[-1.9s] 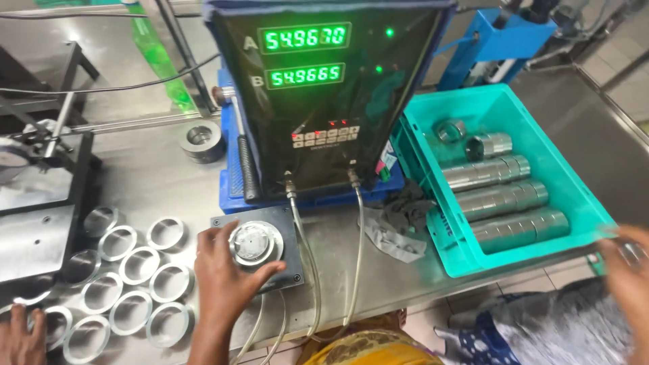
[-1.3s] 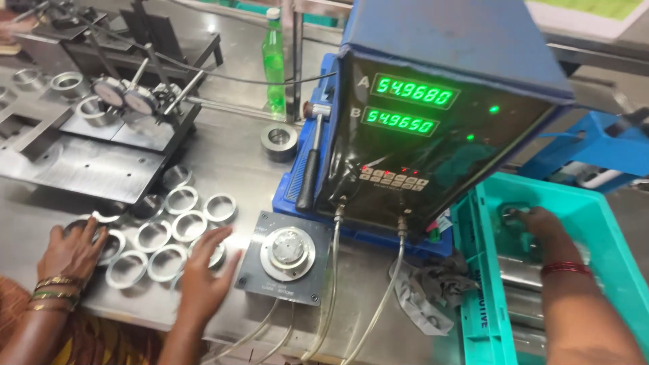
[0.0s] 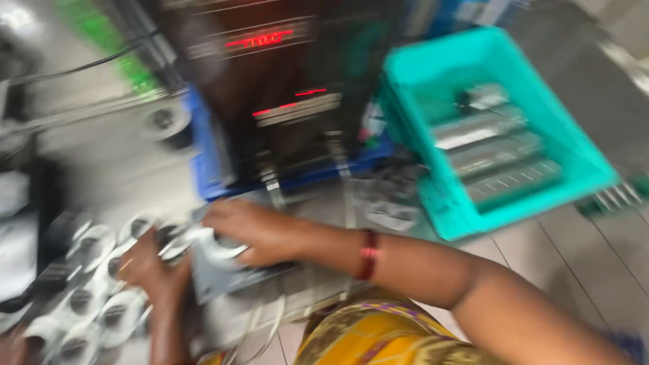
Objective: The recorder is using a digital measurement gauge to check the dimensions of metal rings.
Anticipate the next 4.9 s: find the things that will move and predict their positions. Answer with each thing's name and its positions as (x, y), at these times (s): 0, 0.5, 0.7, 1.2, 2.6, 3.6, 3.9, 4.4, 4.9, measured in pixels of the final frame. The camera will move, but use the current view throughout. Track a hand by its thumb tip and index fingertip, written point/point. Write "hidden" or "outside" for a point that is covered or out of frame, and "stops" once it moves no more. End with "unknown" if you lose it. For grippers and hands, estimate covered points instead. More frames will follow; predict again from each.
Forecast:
shiny steel ring: (174, 241) (169, 240) (162, 244) (116, 289) stops
shiny steel ring: (223, 243) (237, 238) (237, 238) (242, 231) (129, 297) (161, 308) (162, 308) (154, 320) (125, 325)
left hand: (196, 248)/(154, 229) (192, 242)/(161, 224) (178, 241)/(154, 223) outside/(6, 329) (174, 288)/(103, 272) (195, 309)/(168, 302) (191, 317)/(162, 312) (179, 334)/(152, 328) (201, 275)/(169, 257)
right hand: (232, 260)/(203, 227) (338, 218)/(331, 198) (461, 144)/(455, 124) (409, 143)/(396, 121) (220, 278)/(194, 233) (220, 272)/(195, 234) (260, 260)/(240, 234) (461, 163)/(438, 131) (424, 138)/(409, 115)

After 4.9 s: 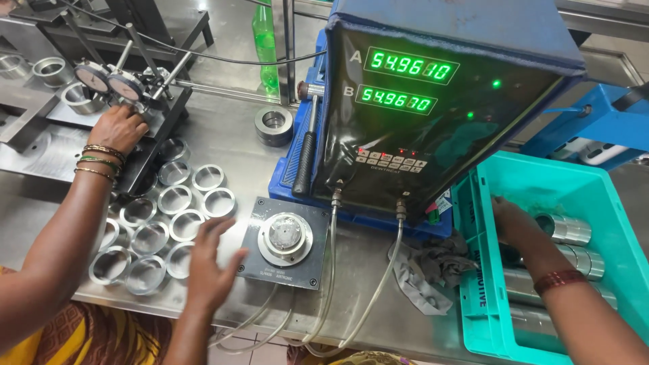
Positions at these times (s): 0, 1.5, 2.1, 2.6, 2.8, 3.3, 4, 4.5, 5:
shiny steel ring: (285, 234) (221, 230) (212, 202) (212, 202) (212, 202) (212, 202) (212, 202) (212, 202) hidden
shiny steel ring: hidden (284, 236) (280, 234) (278, 230) (281, 230) (209, 223) (218, 228) (211, 193) hidden
shiny steel ring: hidden hidden (506, 233) (559, 212) (482, 225) (283, 223) (282, 232) (282, 232) (276, 229)
shiny steel ring: hidden hidden hidden hidden hidden hidden hidden (511, 238) (502, 219)
left hand: (247, 250)/(232, 223) (235, 249)/(217, 215) (299, 253)/(270, 207) (263, 246)/(243, 207) (290, 252)/(276, 198) (229, 235)/(200, 202) (239, 241)/(218, 207) (236, 190)/(210, 169) (280, 252)/(264, 195)
right hand: (489, 232)/(483, 204) (351, 250)/(353, 219) (492, 247)/(494, 229) (564, 213)/(547, 213) (489, 247)/(475, 198) (266, 253)/(258, 205) (510, 231)/(508, 219) (521, 251)/(503, 214) (494, 247)/(496, 191)

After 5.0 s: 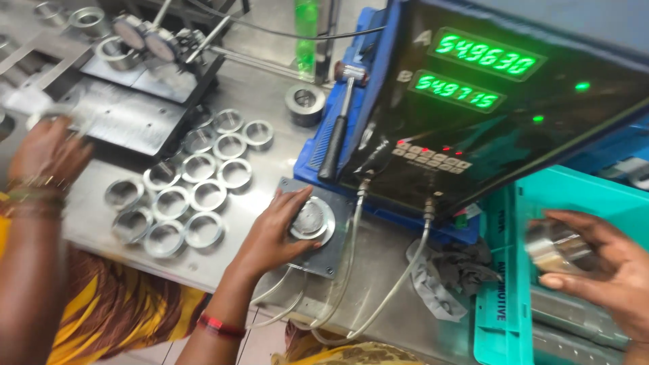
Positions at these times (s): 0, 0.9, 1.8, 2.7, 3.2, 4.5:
shiny steel ring: (309, 219) (265, 198) (279, 150) stops
shiny steel ring: (558, 247) (310, 216) (320, 219) (246, 184) (272, 195) (272, 161)
shiny steel ring: hidden hidden (561, 273) (313, 217) (310, 216) (315, 217)
left hand: (316, 245)/(307, 185) (277, 214)/(262, 180) (275, 207)/(267, 183) (272, 197)/(231, 159) (272, 214)/(273, 181) (323, 253)/(308, 189)
right hand: (549, 277)/(558, 217) (304, 250)/(312, 189) (571, 285)/(557, 246) (307, 245)/(307, 195) (316, 250)/(318, 195) (589, 252)/(598, 228)

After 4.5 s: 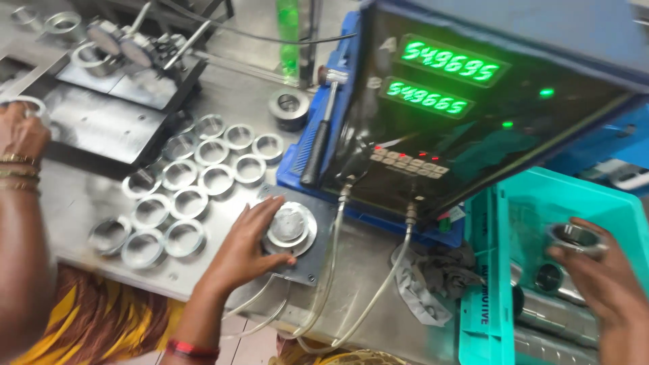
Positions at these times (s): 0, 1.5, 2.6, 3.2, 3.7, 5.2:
shiny steel ring: (288, 225) (214, 213) (182, 215) stops
shiny steel ring: (576, 241) (284, 216) (285, 216) (290, 222) (291, 222) (282, 229)
left hand: (297, 261)/(282, 196) (230, 227)/(208, 215) (254, 214)/(257, 209) (280, 215)/(272, 214) (284, 211)/(277, 208) (262, 243)/(263, 220)
right hand: (565, 252)/(574, 228) (266, 237)/(293, 190) (280, 231)/(295, 198) (294, 218)/(297, 212) (291, 219)/(298, 212) (264, 252)/(267, 212)

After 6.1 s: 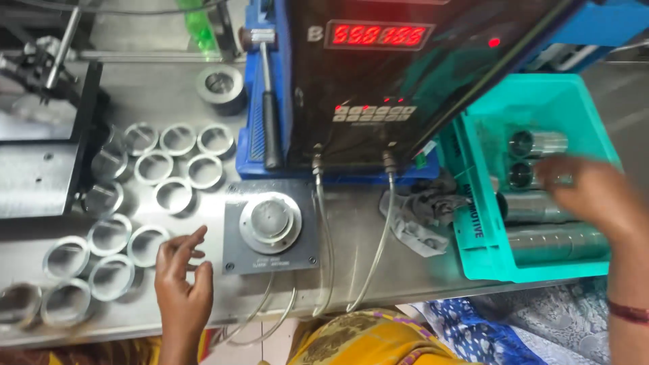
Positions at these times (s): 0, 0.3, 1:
left hand: (204, 265)/(206, 228) (232, 250)/(231, 222) (286, 248)/(230, 190)
right hand: (545, 183)/(538, 166) (519, 219)/(510, 178) (517, 163)/(530, 133)

